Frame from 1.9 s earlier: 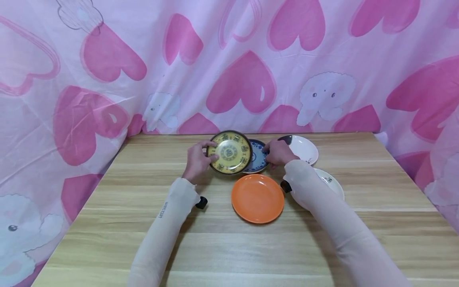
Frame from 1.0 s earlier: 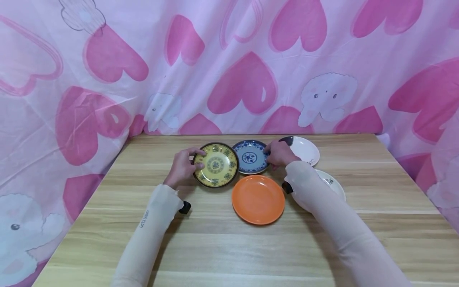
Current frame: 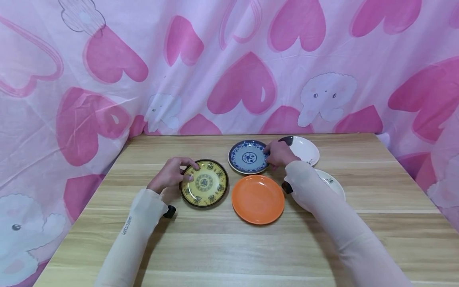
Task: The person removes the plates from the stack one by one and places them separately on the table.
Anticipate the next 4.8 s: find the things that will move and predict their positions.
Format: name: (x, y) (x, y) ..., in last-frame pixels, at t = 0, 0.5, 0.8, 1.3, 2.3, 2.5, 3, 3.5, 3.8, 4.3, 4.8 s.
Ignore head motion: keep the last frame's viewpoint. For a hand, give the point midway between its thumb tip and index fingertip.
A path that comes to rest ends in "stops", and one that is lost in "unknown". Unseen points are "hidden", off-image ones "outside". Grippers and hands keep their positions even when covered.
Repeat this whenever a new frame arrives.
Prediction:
yellow patterned plate with dark rim: (204, 183) (203, 190) (202, 193) (204, 197) stops
left hand: (195, 176) (194, 183) (192, 186) (193, 190) (197, 190) (201, 183) (211, 170) (217, 161) (224, 158) (230, 160) (231, 161)

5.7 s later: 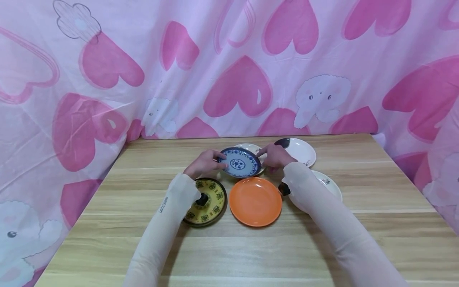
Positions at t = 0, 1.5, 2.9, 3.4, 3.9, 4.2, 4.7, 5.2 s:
blue and white patterned plate: (239, 163) (230, 159) (217, 158) (211, 158) (207, 158) (206, 158) (203, 157) (201, 157)
left hand: (228, 163) (219, 160) (205, 161) (198, 161) (194, 161) (192, 161) (189, 161) (187, 160)

